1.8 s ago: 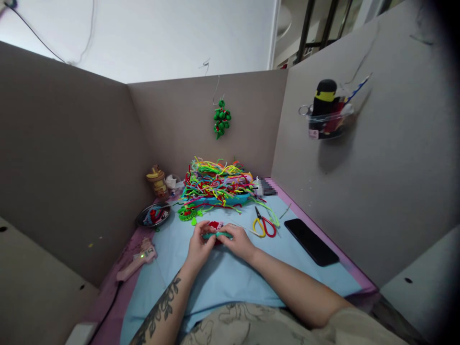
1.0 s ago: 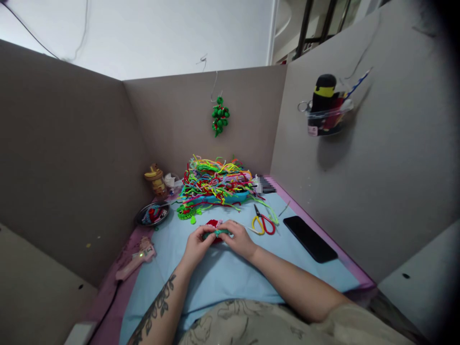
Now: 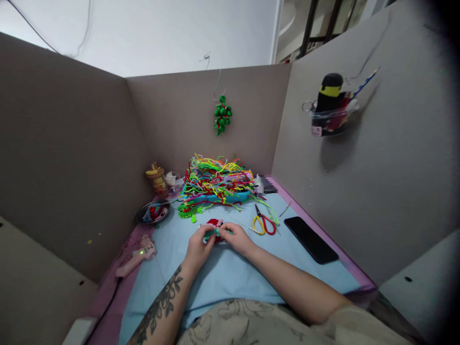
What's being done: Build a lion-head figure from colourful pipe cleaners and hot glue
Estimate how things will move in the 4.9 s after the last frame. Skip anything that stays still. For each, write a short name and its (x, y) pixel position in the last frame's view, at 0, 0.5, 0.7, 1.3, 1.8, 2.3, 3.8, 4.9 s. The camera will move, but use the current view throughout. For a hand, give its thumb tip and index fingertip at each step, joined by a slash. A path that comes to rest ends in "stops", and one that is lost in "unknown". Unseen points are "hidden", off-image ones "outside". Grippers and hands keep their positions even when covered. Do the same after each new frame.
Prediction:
right hand: (218, 230)/(218, 236) (221, 234)/(219, 232) (221, 233)/(220, 232) (220, 232)/(221, 233) (220, 236)/(217, 230) (221, 239)/(218, 236) (222, 231)/(222, 226) (223, 232)/(221, 229)

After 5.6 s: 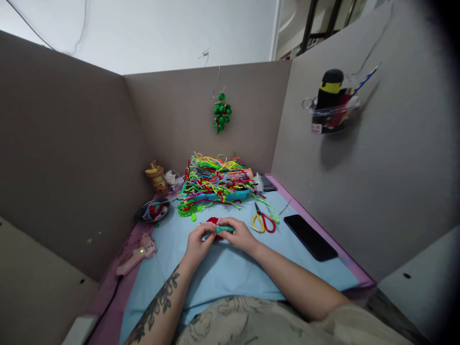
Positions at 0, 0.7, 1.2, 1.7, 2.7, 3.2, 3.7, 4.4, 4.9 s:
teal coiled pipe-cleaner strip: (219, 229) (217, 231) (216, 231) (217, 227) (219, 231) (217, 220) (217, 221) (221, 229) (219, 230)
left hand: (215, 233)/(216, 233) (215, 234)/(216, 236) (215, 235)/(217, 237) (213, 230)/(212, 227) (217, 235)/(219, 235) (209, 226)/(206, 220) (205, 223)/(205, 222) (215, 231)/(215, 227) (216, 232)/(217, 228)
right hand: (219, 233)/(217, 227) (221, 232)/(215, 229) (221, 232)/(216, 230) (219, 234)/(216, 224) (222, 233)/(214, 230) (229, 219)/(227, 216) (230, 216)/(228, 220) (219, 232)/(216, 226) (219, 233)/(216, 228)

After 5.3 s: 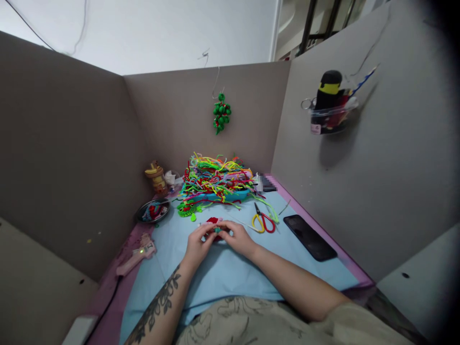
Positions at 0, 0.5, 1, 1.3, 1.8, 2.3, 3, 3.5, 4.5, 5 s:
red pipe-cleaner lion head: (213, 226) (213, 226) (213, 226) (215, 225) (216, 227) (202, 218) (204, 217) (203, 216) (211, 221) (211, 222)
teal coiled pipe-cleaner strip: (217, 231) (221, 223) (222, 224) (230, 228) (232, 225) (224, 232) (218, 238) (224, 243) (216, 221) (216, 223)
left hand: (215, 233)/(217, 225) (199, 233)/(201, 225) (202, 238)/(203, 222) (210, 230)/(205, 217) (209, 231)/(211, 218) (207, 229)/(206, 215) (213, 230)/(209, 214) (214, 233)/(211, 215) (204, 224)/(205, 215) (207, 225)/(205, 224)
right hand: (219, 232)/(214, 225) (226, 224)/(226, 227) (223, 227)/(225, 229) (226, 220)/(228, 224) (229, 217)/(230, 221) (222, 224)/(218, 221) (215, 233)/(213, 231) (215, 232)/(216, 233) (218, 228)/(217, 228) (220, 230)/(218, 228)

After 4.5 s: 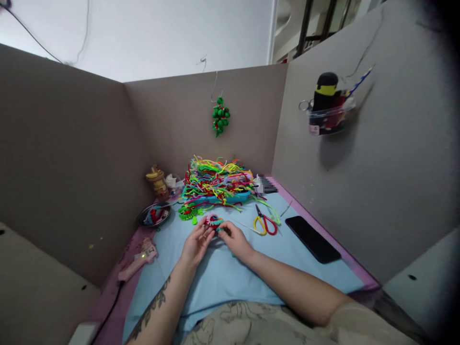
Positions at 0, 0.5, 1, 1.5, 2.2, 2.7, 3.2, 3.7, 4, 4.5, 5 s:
teal coiled pipe-cleaner strip: (218, 224) (218, 226) (222, 223) (223, 222) (225, 220) (225, 217) (225, 219) (224, 220) (223, 221) (221, 222) (219, 228)
left hand: (206, 228)/(206, 218) (209, 229)/(207, 228) (211, 230)/(211, 222) (213, 231)/(213, 223) (213, 231)/(216, 222) (209, 229)/(214, 221) (209, 230)/(214, 221) (210, 230)/(215, 221) (214, 235)/(215, 221) (207, 228)/(209, 220) (209, 227)/(207, 223)

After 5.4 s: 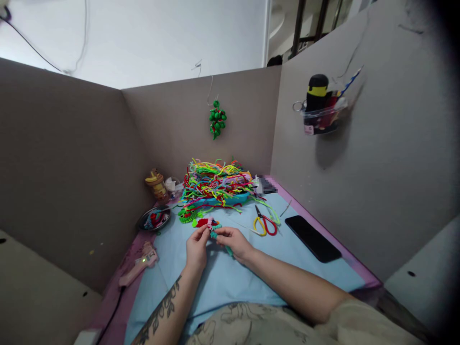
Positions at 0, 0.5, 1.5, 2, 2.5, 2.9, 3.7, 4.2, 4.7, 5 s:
teal coiled pipe-cleaner strip: (220, 241) (211, 234) (209, 232) (211, 234) (212, 239) (211, 240) (214, 232) stops
left hand: (209, 230)/(208, 225) (201, 230)/(196, 222) (200, 230)/(196, 218) (199, 233)/(196, 217) (200, 237)/(200, 218) (199, 238)/(200, 219) (203, 232)/(200, 218) (206, 232)/(197, 216) (203, 230)/(200, 226) (203, 230)/(200, 222)
right hand: (215, 238)/(214, 233) (219, 238)/(218, 232) (221, 234)/(222, 229) (224, 228)/(226, 224) (226, 227)/(229, 222) (225, 228)/(226, 222) (228, 224)/(232, 220) stops

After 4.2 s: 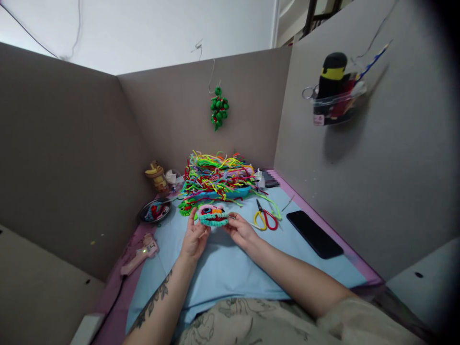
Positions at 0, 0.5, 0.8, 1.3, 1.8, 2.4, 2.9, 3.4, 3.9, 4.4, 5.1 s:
red pipe-cleaner lion head: (211, 214) (212, 216) (213, 214) (218, 211) (214, 241) (217, 240) (214, 231) stops
teal coiled pipe-cleaner strip: (214, 223) (214, 226) (215, 225) (220, 223) (226, 251) (227, 243) (222, 230) (222, 229) (223, 232) stops
left hand: (204, 226)/(196, 210) (202, 224)/(199, 219) (202, 223)/(199, 216) (199, 221)/(201, 210) (204, 222)/(213, 223) (224, 239)/(222, 234) (218, 229)/(215, 223) (220, 230)/(218, 227) (220, 234)/(220, 231) stops
right hand: (227, 220)/(232, 215) (227, 219)/(231, 216) (229, 218)/(233, 213) (234, 213)/(238, 208) (223, 241)/(225, 236) (228, 235)/(226, 234) (226, 227)/(221, 225) (225, 226)/(220, 225) (226, 229)/(219, 229) stops

